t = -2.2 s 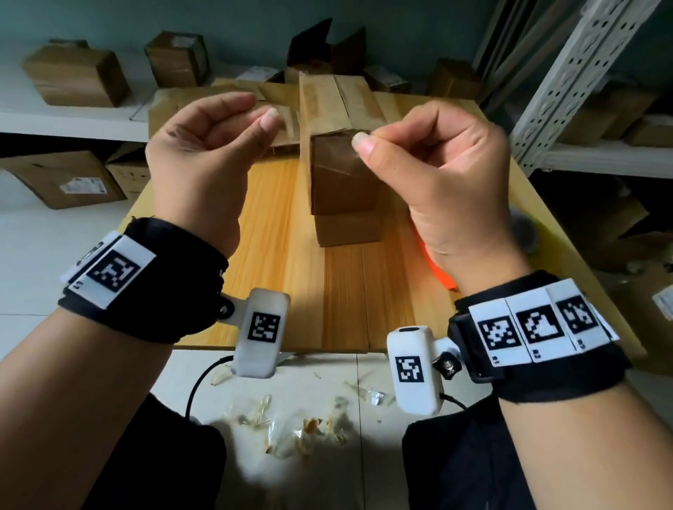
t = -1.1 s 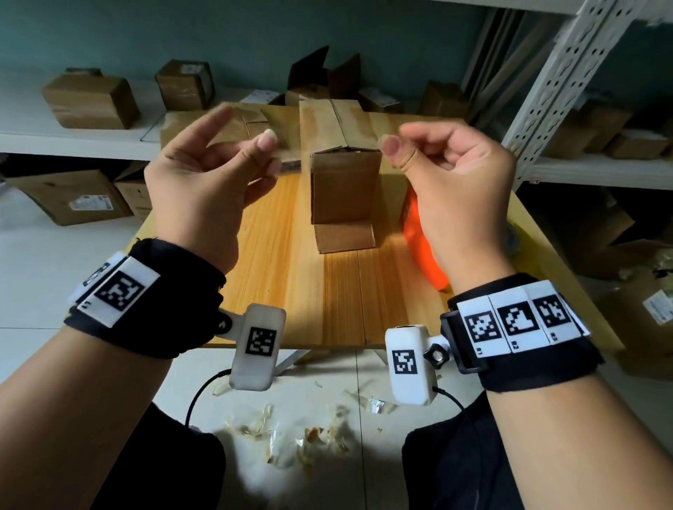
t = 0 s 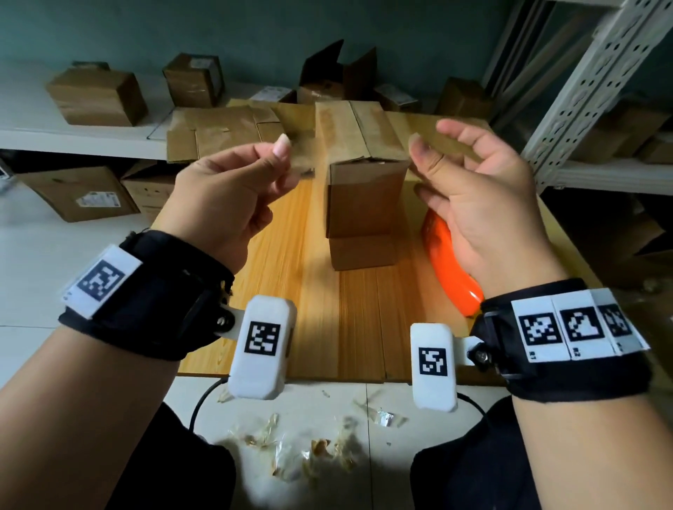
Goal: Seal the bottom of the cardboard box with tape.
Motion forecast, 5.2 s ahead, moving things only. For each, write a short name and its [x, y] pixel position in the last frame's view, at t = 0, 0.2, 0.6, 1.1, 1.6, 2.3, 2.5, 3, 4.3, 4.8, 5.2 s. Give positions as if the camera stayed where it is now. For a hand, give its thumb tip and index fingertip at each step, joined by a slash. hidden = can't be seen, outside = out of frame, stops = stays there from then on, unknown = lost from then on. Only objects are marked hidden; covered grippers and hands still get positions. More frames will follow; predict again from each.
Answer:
strip of clear tape: [350, 158] [349, 154] [356, 149] [368, 146] [366, 147] [367, 154] [367, 154] [365, 162] [324, 185] [327, 192] [329, 190]
left hand: [290, 143]/[287, 152] [288, 139]/[282, 150] [294, 132]/[288, 144] [306, 133]/[298, 142] [302, 131]/[280, 130] [307, 137]/[282, 138] [307, 138]/[281, 138] [306, 147]/[282, 148] [265, 168]/[250, 157] [283, 190]/[280, 186] [288, 190]/[284, 201]
right hand: [410, 145]/[434, 125] [411, 147]/[424, 140] [421, 135]/[429, 152] [432, 137]/[446, 142] [430, 141]/[437, 126] [431, 142]/[439, 133] [430, 140]/[439, 134] [427, 149]/[436, 146] [377, 179]/[392, 175] [373, 185]/[391, 182] [371, 190]/[375, 191]

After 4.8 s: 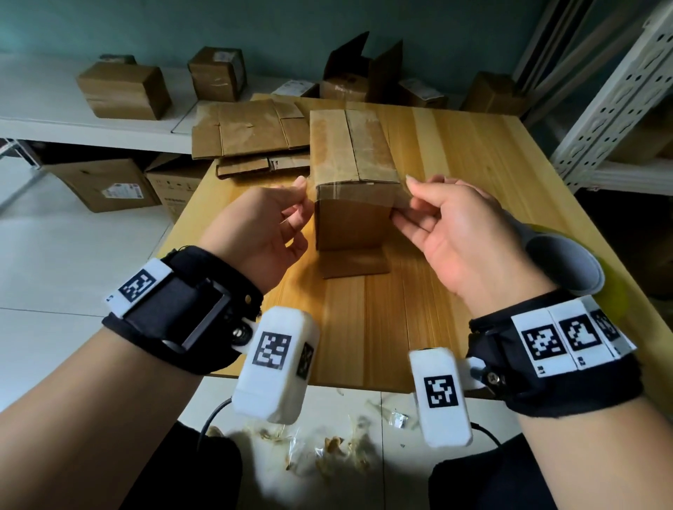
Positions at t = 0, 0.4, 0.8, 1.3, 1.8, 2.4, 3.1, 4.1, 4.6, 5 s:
strip of clear tape: [355, 192] [358, 190] [356, 188] [356, 191] [352, 185] [350, 170] stops
left hand: [310, 190]/[308, 186] [315, 190]/[312, 201] [321, 193]/[317, 202] [321, 191]/[317, 198] [318, 207]/[311, 181] [268, 180]/[274, 188] [285, 143]/[292, 212] [314, 163]/[305, 206] [316, 173]/[311, 205] [317, 161]/[313, 198]
right hand: [404, 186]/[423, 183] [401, 191]/[406, 193] [390, 213]/[390, 211] [390, 213]/[391, 212] [386, 213]/[391, 213] [435, 169]/[414, 183] [423, 155]/[406, 207] [395, 168]/[396, 204] stops

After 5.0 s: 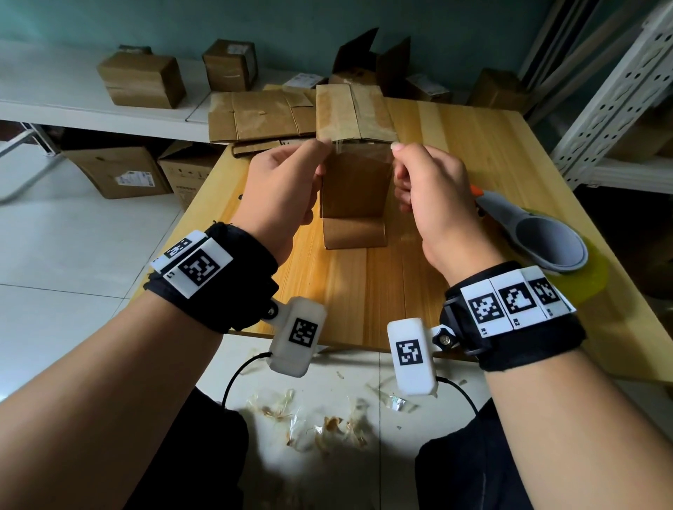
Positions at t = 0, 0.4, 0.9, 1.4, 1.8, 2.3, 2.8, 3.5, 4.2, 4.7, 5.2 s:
small brown cardboard box: [354, 162] [354, 162] [356, 158] [356, 158] [355, 158] [353, 157] [353, 162] [364, 177] [366, 181] [373, 179] [373, 180]
strip of clear tape: [360, 148] [359, 146] [359, 142] [359, 142] [360, 141] [358, 139] [356, 145] [367, 164] [370, 172] stops
left hand: [326, 140]/[321, 172] [324, 136]/[339, 171] [319, 152]/[330, 163] [306, 124]/[331, 160] [324, 131]/[338, 161] [316, 132]/[335, 150] [316, 127]/[333, 156] [343, 146]/[340, 169] [342, 164]/[337, 180] [351, 166]/[347, 178] [349, 166]/[343, 178]
right hand: [397, 146]/[400, 180] [399, 142]/[384, 177] [416, 144]/[380, 160] [413, 134]/[389, 169] [400, 139]/[383, 163] [411, 132]/[378, 158] [407, 128]/[379, 165] [400, 154]/[388, 180] [400, 172]/[396, 184] [405, 180]/[403, 184] [404, 177]/[404, 186]

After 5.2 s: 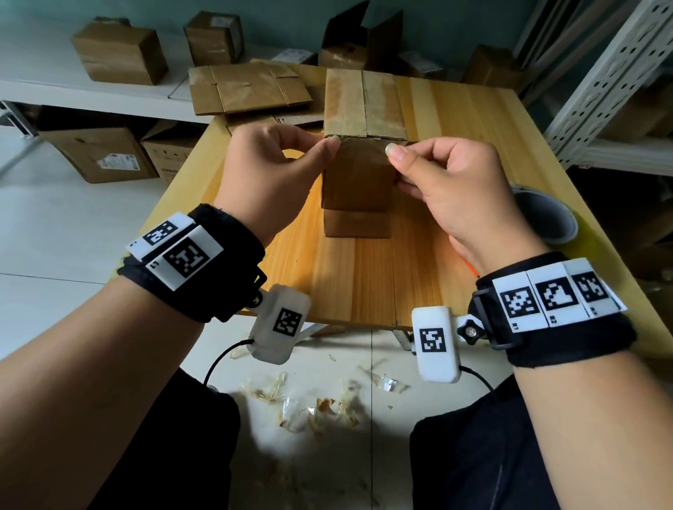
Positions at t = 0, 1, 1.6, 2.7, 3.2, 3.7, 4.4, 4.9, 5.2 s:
small brown cardboard box: [362, 151] [358, 159] [353, 165] [344, 169] [349, 172] [349, 171] [355, 159] [361, 165] [343, 168]
strip of clear tape: [363, 145] [365, 156] [357, 164] [341, 167] [342, 169] [341, 168] [350, 153] hidden hidden
left hand: [337, 136]/[330, 150] [365, 134]/[331, 113] [334, 175]/[328, 131] [348, 170]/[313, 142] [306, 165]/[309, 142] [313, 180]/[301, 149] [309, 142]/[309, 153] [329, 143]/[320, 143] [343, 155]/[277, 88]
right hand: [393, 149]/[393, 159] [369, 150]/[401, 110] [380, 172]/[383, 129] [365, 178]/[379, 145] [374, 182]/[379, 147] [374, 185]/[381, 145] [387, 162]/[391, 128] [376, 142]/[406, 139] [346, 175]/[394, 138]

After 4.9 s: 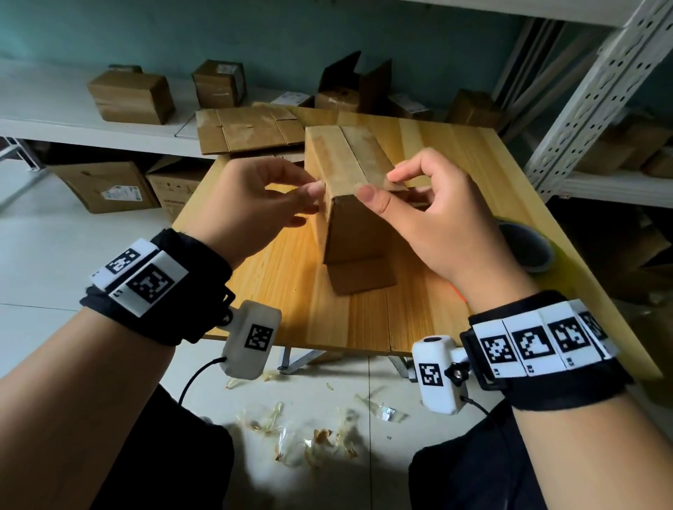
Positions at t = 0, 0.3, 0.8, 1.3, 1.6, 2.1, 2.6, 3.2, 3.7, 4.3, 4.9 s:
small brown cardboard box: [354, 202] [338, 205] [316, 217] [332, 206] [333, 205] [341, 199] [342, 207] [352, 199] [357, 135] [342, 174] [345, 174]
left hand: [325, 183]/[317, 182] [337, 194]/[279, 135] [279, 143]/[290, 146] [279, 137]/[291, 146] [273, 137]/[292, 150] [315, 154]/[282, 132] [296, 158]/[304, 157] [306, 189]/[302, 168] [340, 127]/[301, 93] [303, 122]/[306, 125] [290, 134]/[286, 121]
right hand: [367, 184]/[394, 179] [341, 212]/[383, 179] [355, 216]/[352, 169] [396, 182]/[397, 174] [388, 183]/[393, 172] [425, 146]/[421, 140] [395, 158]/[404, 156] [397, 172]/[395, 188] [375, 136]/[435, 114] [365, 148]/[401, 134] [369, 147]/[391, 139]

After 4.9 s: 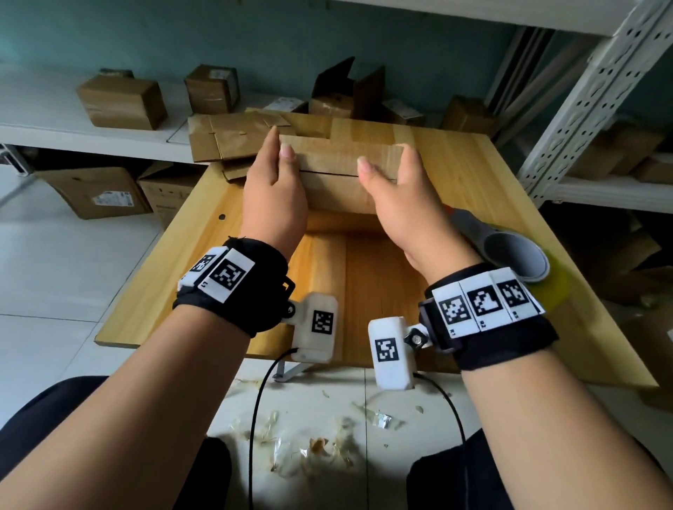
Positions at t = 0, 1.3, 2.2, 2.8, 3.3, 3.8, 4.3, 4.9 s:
small brown cardboard box: [339, 184] [349, 181] [349, 182] [350, 179] [349, 174] [333, 201] [329, 201] [334, 182]
left hand: [283, 144]/[279, 130] [292, 139]/[295, 129] [311, 139]/[298, 167] [289, 144]/[292, 121] [300, 138]/[311, 154] [279, 143]/[287, 150] [258, 157]/[258, 131] [274, 152]/[286, 146]
right hand: [363, 157]/[385, 148] [400, 154]/[426, 127] [394, 156]/[418, 213] [390, 167]/[396, 213] [389, 162]/[399, 220] [379, 161]/[395, 221] [390, 174]/[381, 207] [386, 158]/[379, 154]

